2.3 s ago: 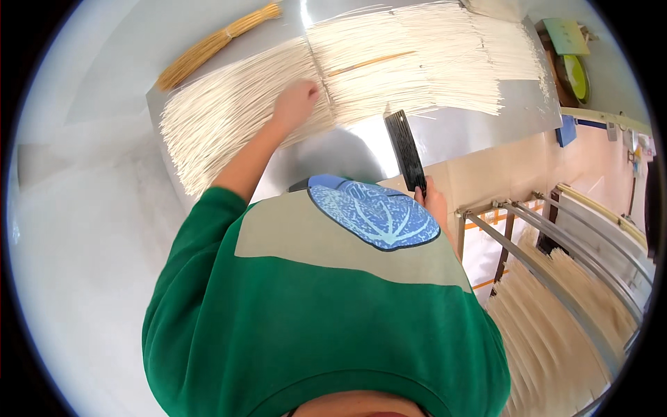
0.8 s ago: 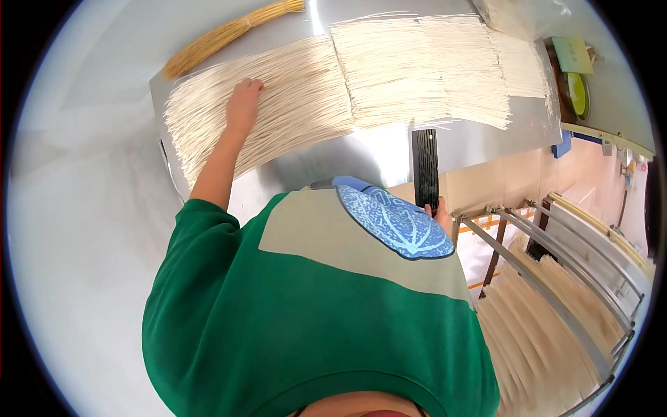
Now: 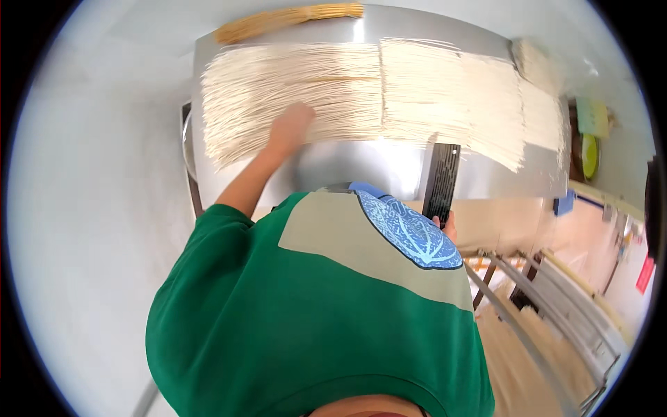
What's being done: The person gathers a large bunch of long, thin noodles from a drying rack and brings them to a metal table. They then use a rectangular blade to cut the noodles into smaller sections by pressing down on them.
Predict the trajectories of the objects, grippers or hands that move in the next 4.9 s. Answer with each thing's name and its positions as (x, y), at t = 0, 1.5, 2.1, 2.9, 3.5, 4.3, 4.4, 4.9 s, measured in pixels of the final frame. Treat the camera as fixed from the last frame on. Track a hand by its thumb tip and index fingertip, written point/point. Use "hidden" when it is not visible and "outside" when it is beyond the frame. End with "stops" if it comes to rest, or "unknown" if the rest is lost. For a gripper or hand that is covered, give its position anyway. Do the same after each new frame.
dark rectangular cleaver: (442, 181) (324, 68) (332, 73) (344, 67) (325, 108) (328, 122) (329, 123) (326, 132)
left hand: (309, 115)/(309, 112) (334, 18)/(338, 20) (346, 29)/(350, 33) (305, 48)/(302, 43) (333, 60)/(332, 63) (345, 76)/(345, 80) (346, 80)/(346, 84) (346, 85)/(342, 89)
right hand: (437, 216)/(443, 214) (324, 94)/(335, 90) (328, 95)/(336, 94) (336, 107)/(345, 105) (326, 150)/(333, 148) (325, 151)/(335, 147) (327, 153)/(336, 148) (326, 160)/(332, 158)

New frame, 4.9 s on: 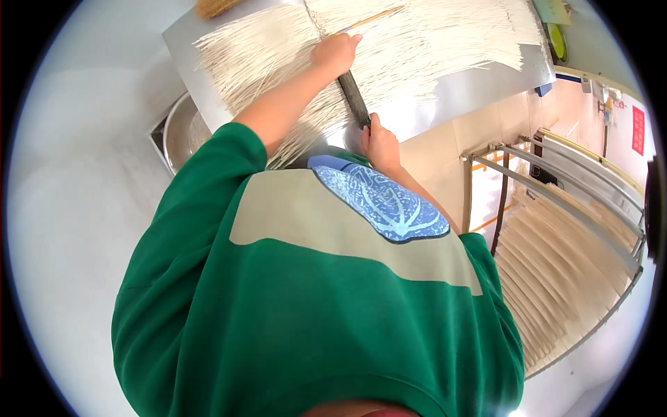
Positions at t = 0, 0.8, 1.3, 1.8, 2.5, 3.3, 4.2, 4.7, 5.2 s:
dark rectangular cleaver: (351, 94) (406, 120) (376, 96) (344, 52) (342, 49) (405, 120) (339, 40) (337, 28) (430, 108)
left hand: (355, 35)/(346, 42) (303, 131)/(298, 124) (288, 128)/(287, 123) (308, 82)/(318, 72) (312, 38)/(322, 17) (287, 30)/(270, 17) (280, 20)/(265, 12) (289, 27)/(277, 15) (341, 30)/(337, 28)
right hand: (365, 124)/(370, 120) (420, 155)/(424, 148) (391, 137)/(396, 129) (363, 91)/(368, 84) (362, 89)/(368, 82) (404, 161)/(409, 159) (360, 81)/(364, 76) (358, 66)/(365, 62) (419, 147)/(423, 146)

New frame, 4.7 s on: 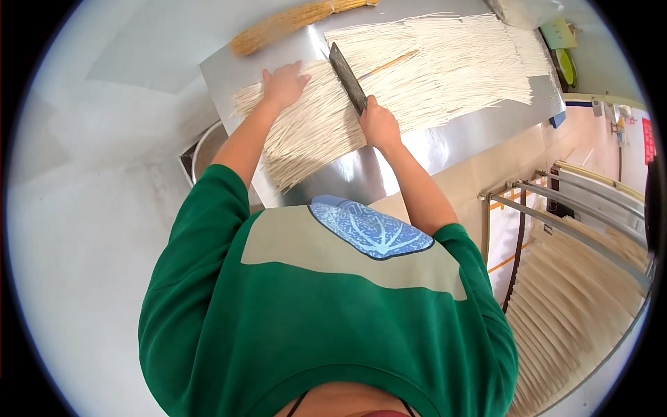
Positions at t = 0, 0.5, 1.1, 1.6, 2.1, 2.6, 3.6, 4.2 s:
dark rectangular cleaver: (348, 78) (434, 150) (408, 169) (418, 160) (414, 170) (419, 160) (416, 167) (423, 169)
thin wooden stick: (386, 66) (381, 63) (380, 64) (290, 94) (298, 91) (295, 96) (304, 91) (358, 89)
left hand: (308, 76)/(298, 64) (354, 79)/(350, 76) (349, 72)/(347, 70) (258, 109)/(257, 106) (268, 108)/(267, 104) (213, 157)/(211, 157) (287, 101)/(288, 98) (354, 99)/(349, 98)
right hand: (367, 113)/(373, 109) (423, 187)/(427, 186) (411, 202)/(416, 200) (418, 193)/(421, 190) (415, 201)/(419, 198) (418, 195)/(422, 188) (413, 202)/(415, 199) (415, 201)/(417, 199)

